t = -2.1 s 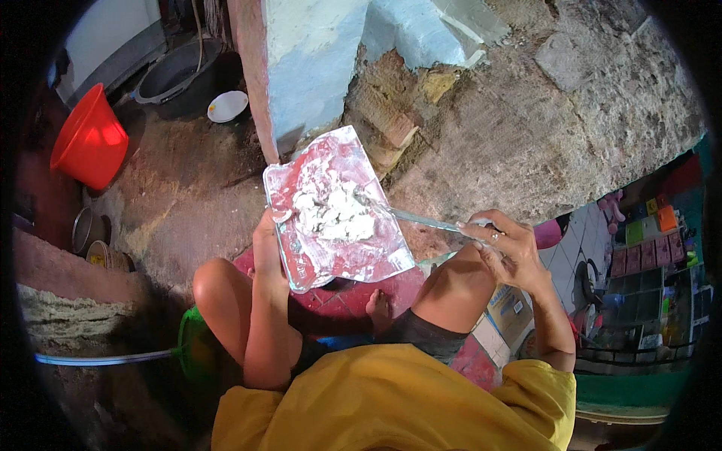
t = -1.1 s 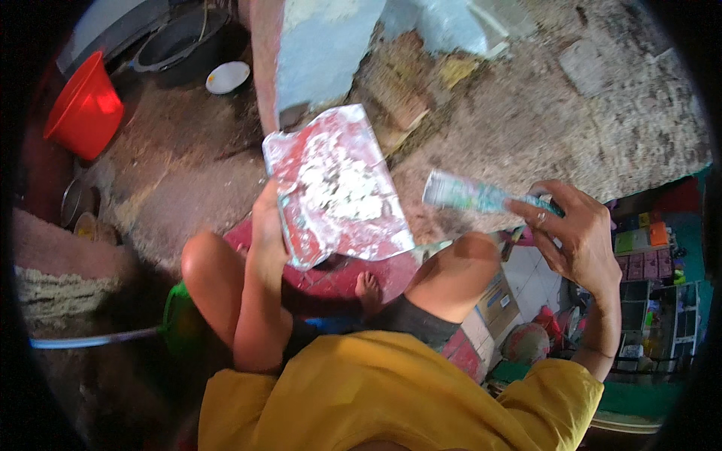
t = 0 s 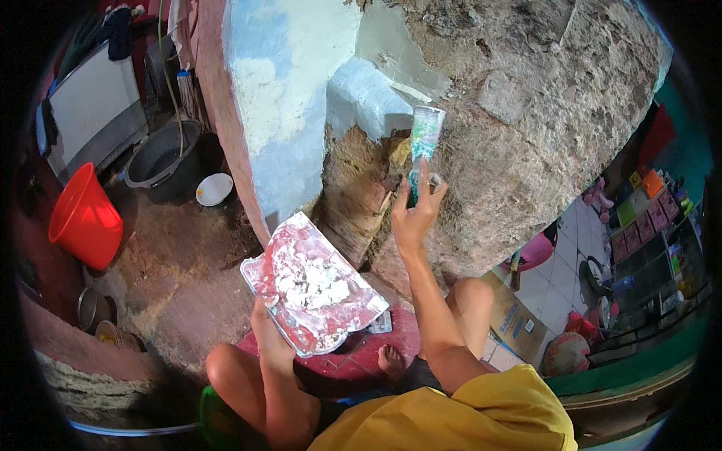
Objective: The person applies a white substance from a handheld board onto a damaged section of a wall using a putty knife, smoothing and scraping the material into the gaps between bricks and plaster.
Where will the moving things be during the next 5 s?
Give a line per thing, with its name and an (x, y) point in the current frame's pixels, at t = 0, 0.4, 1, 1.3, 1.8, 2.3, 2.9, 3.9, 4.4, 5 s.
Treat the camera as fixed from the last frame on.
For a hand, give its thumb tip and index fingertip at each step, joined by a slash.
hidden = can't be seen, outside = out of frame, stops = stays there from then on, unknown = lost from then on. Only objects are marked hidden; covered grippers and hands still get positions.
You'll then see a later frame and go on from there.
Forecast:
putty knife with teal handle: (421, 157) (418, 147) (411, 143) (412, 147) (416, 151) (420, 147) (433, 167) (416, 284) (442, 173) (459, 141)
left hand: (267, 291)/(281, 274) (263, 295)/(281, 275) (264, 298)/(280, 277) (264, 298)/(280, 277) (262, 297)/(279, 278) (262, 297)/(279, 278) (268, 292)/(281, 275) (258, 299)/(271, 283) (254, 296)/(264, 281) (255, 295)/(267, 277)
right hand: (409, 184)/(423, 160) (404, 174)/(419, 149) (397, 171)/(415, 145) (398, 176)/(416, 151) (405, 180)/(419, 155) (410, 177)/(422, 149) (432, 200)/(440, 169) (431, 294)/(417, 285) (459, 209)/(451, 181) (476, 170)/(466, 144)

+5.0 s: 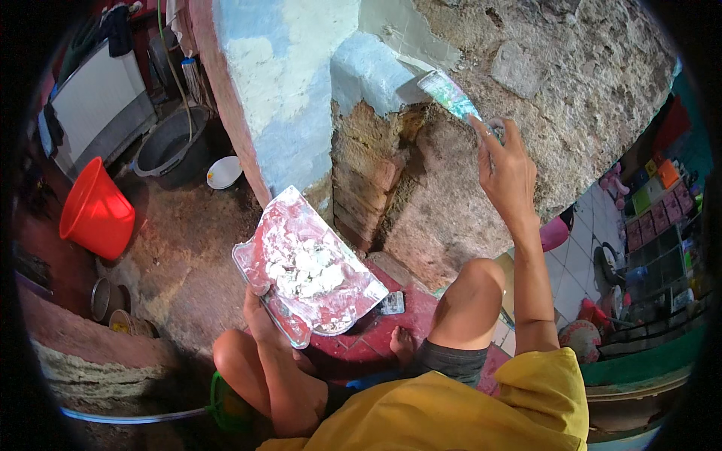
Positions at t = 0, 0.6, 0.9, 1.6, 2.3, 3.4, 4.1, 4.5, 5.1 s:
putty knife with teal handle: (470, 115) (467, 119) (467, 125) (470, 127) (473, 111) (474, 109) (458, 116) (469, 148) (419, 276)
right hand: (489, 147)/(477, 118) (485, 154)/(476, 124) (484, 161)/(476, 130) (490, 160)/(481, 130) (498, 143)/(486, 116) (499, 140)/(487, 115) (473, 149)/(467, 122) (480, 186)/(477, 161) (445, 286)/(430, 271)

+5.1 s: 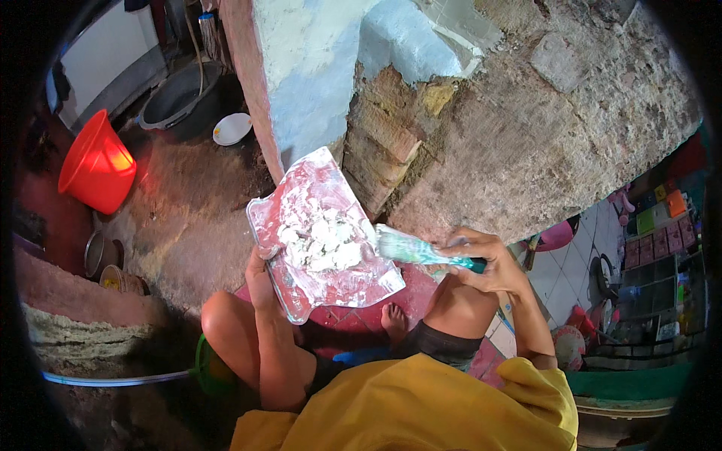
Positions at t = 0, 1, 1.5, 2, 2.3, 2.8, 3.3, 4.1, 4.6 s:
red plastic board with white putty: (320, 238) (287, 235) (289, 236) (288, 236) (291, 235) stops
putty knife with teal handle: (431, 254) (421, 78) (426, 80) (428, 86) (427, 83) (424, 95) (429, 88) (424, 99) (427, 89)
left hand: (266, 245)/(280, 227) (238, 250)/(254, 223) (239, 250)/(251, 225) (238, 250)/(252, 229) (240, 251)/(254, 227) (239, 250)/(254, 231) (243, 248)/(259, 226) stops
right hand: (456, 268)/(443, 251) (414, 72)/(439, 71) (422, 74)/(442, 71) (422, 81)/(444, 81) (421, 79)/(441, 79) (415, 93)/(434, 90) (422, 87)/(438, 85) (419, 95)/(435, 90) (422, 87)/(437, 85)

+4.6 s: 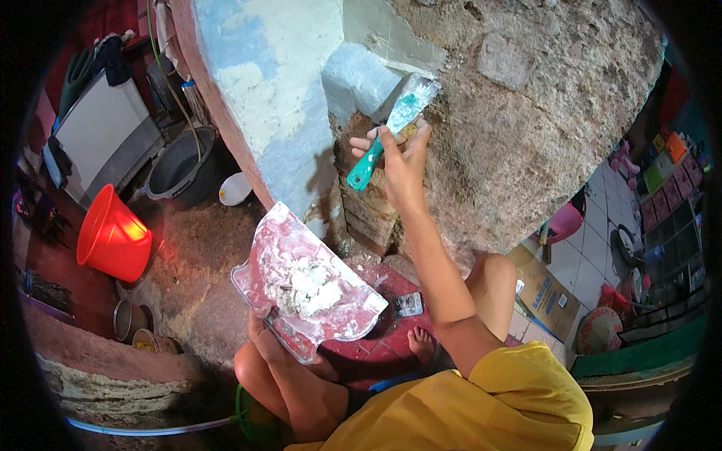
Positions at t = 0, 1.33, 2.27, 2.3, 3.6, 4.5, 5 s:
putty knife with teal handle: (391, 127) (393, 127) (443, 20) (442, 22) (450, 19) (427, 8) (425, 20)
left hand: (263, 304)/(271, 282) (265, 303)/(275, 282) (268, 296)/(284, 268) stops
right hand: (386, 128)/(400, 120) (385, 127)/(401, 119) (444, 16)/(443, 6) (444, 17)/(443, 7) (446, 20)/(444, 5) (426, 6)/outside (424, 17)/(421, 4)

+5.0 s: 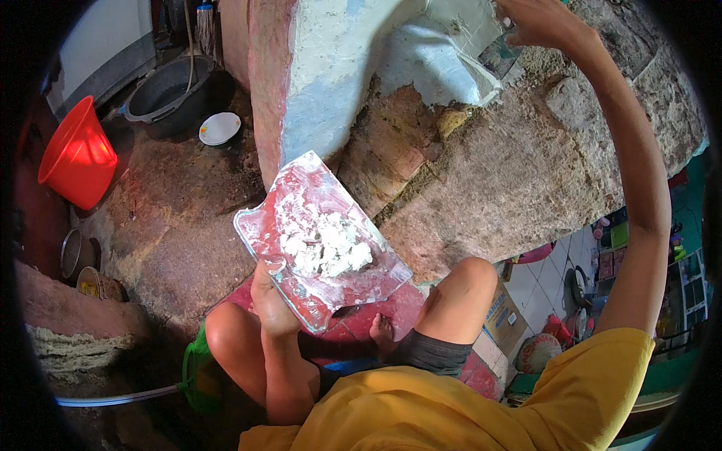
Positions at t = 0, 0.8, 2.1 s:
putty knife with teal handle: (519, 38) (514, 35) (443, 238)
left hand: (270, 254)/(296, 224) (274, 253)/(300, 225) (266, 262)/(284, 240)
right hand: (521, 35)/(522, 24) (520, 34)/(523, 23) (442, 241)/(439, 240)

